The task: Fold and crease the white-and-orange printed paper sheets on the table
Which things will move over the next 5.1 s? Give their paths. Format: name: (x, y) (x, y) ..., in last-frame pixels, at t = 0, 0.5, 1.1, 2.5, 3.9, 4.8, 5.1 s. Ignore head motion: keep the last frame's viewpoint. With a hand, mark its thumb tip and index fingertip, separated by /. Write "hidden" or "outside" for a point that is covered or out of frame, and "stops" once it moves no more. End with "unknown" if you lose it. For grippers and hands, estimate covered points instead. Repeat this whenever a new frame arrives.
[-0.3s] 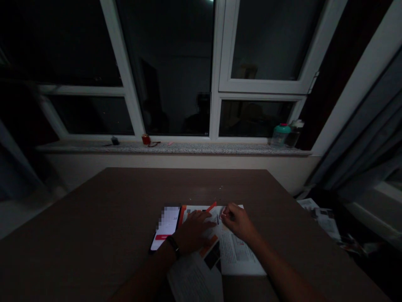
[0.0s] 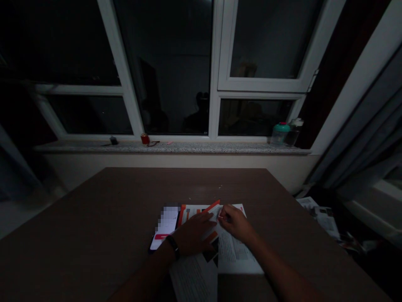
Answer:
white-and-orange printed paper sheet: (197, 253) (197, 252) (196, 252) (196, 246) (196, 240) (197, 235) (197, 235)
left hand: (211, 248)/(216, 225) (211, 256)/(217, 227) (211, 253)/(217, 228) (210, 246)/(215, 225) (214, 253)/(216, 221) (213, 243)/(216, 217) (213, 250)/(216, 217)
right hand: (223, 219)/(225, 220) (223, 217)/(223, 222) (224, 223)/(223, 226) (222, 221)/(222, 225) (220, 222)/(221, 226) (221, 236)/(221, 236) (220, 225)/(221, 227)

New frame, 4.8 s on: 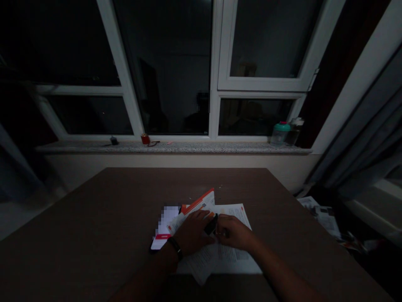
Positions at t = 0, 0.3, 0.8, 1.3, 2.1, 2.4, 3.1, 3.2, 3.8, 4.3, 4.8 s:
white-and-orange printed paper sheet: (198, 235) (198, 235) (198, 234) (197, 230) (200, 228) (201, 232) (204, 243) (207, 244) (210, 254) stops
small red-and-white paper cutter: hidden hidden hidden hidden (222, 226) (222, 225) (228, 217) (228, 217) (226, 218) (230, 213) (230, 212)
left hand: (214, 243)/(216, 217) (214, 250)/(217, 217) (212, 248)/(215, 216) (212, 243)/(214, 217) (203, 228)/(210, 216) (203, 224)/(208, 216) (210, 240)/(212, 227) (212, 242)/(214, 228) (218, 243)/(219, 227) (216, 254)/(219, 230) (214, 255)/(216, 232)
right hand: (222, 236)/(222, 236) (221, 224)/(221, 227) (222, 237)/(222, 237) (219, 230)/(218, 232) (225, 230)/(225, 229) (227, 233)/(220, 231) (223, 223)/(223, 216) (224, 222)/(224, 214) (224, 226)/(221, 215) (227, 216)/(224, 212) (230, 215)/(225, 211)

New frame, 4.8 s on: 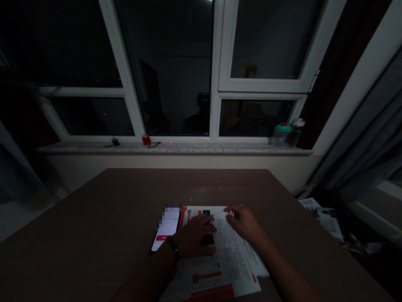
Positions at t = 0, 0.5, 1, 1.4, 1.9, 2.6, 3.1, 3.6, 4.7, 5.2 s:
white-and-orange printed paper sheet: (210, 258) (210, 259) (210, 260) (210, 260) (210, 251) (204, 243) (206, 247) (206, 247) (200, 237) (204, 236)
left hand: (215, 256)/(217, 233) (216, 258)/(218, 234) (216, 260)/(220, 233) (217, 265)/(220, 233) (214, 247)/(219, 229) (210, 248)/(214, 223) (213, 258)/(220, 230) (214, 259)/(220, 231) (208, 242)/(212, 223) (208, 243)/(213, 223)

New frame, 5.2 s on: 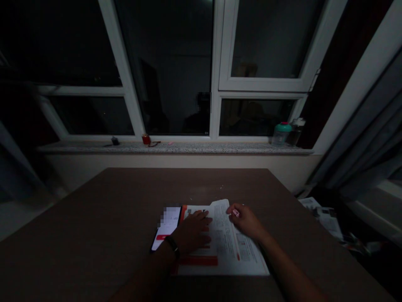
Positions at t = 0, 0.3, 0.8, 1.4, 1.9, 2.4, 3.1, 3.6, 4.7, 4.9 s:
small red-and-white paper cutter: (236, 213) (235, 211) (231, 217) (226, 220) (228, 214) (231, 212) (227, 217) (225, 218) (220, 220) (220, 220)
left hand: (208, 242)/(213, 222) (212, 249)/(218, 228) (212, 245)/(221, 232) (212, 234)/(217, 225) (213, 246)/(216, 220) (212, 245)/(215, 220) (213, 243)/(215, 220) (211, 235)/(213, 217) (209, 241)/(215, 216) (209, 244)/(215, 221)
right hand: (233, 218)/(229, 215) (230, 214)/(228, 213) (227, 220)/(222, 217) (223, 227)/(216, 217) (226, 217)/(218, 210) (226, 212)/(221, 207) (223, 223)/(219, 212) (222, 231)/(217, 211) (218, 233)/(212, 214) (218, 233)/(212, 213)

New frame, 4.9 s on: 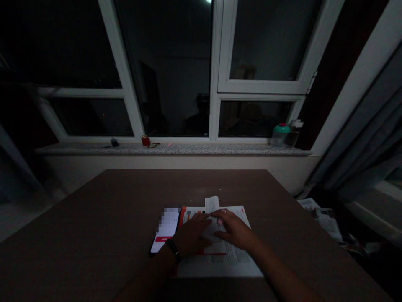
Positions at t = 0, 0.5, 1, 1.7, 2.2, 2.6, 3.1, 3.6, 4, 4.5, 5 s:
small red-and-white paper cutter: (220, 221) (223, 221) (223, 224) hidden hidden hidden (229, 223) (226, 223) (226, 223) (227, 230) (229, 227)
right hand: (217, 235)/(212, 215) (223, 242)/(215, 214) (225, 246)/(215, 216) (223, 249)/(213, 218) (224, 249)/(213, 221) (226, 252)/(214, 222) (225, 248)/(216, 227) (224, 249)/(216, 229) (225, 250)/(216, 229) (227, 256)/(217, 226) (226, 239)/(221, 229)

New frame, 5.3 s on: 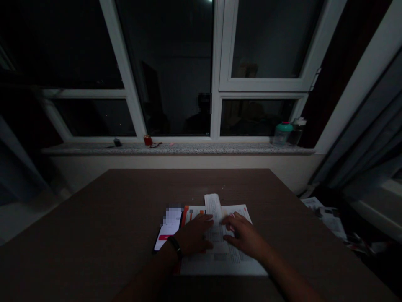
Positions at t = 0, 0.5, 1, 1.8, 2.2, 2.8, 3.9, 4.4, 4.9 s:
small red-and-white paper cutter: (231, 226) (230, 226) (231, 220) (244, 218) (246, 216) (246, 215) (237, 219) (235, 227) (229, 227)
left hand: (211, 251)/(216, 224) (211, 251)/(215, 223) (213, 230)/(213, 214) (213, 243)/(217, 232) (215, 243)/(225, 242) (219, 260)/(232, 252) (223, 264)/(228, 245) (221, 250)/(223, 249) (218, 245)/(221, 228)
right hand: (228, 238)/(223, 227) (229, 246)/(223, 225) (226, 234)/(221, 222) (238, 218)/(240, 222) (241, 220)/(243, 218) (242, 222)/(244, 220) (231, 223)/(230, 218) (229, 230)/(225, 229) (226, 242)/(219, 227)

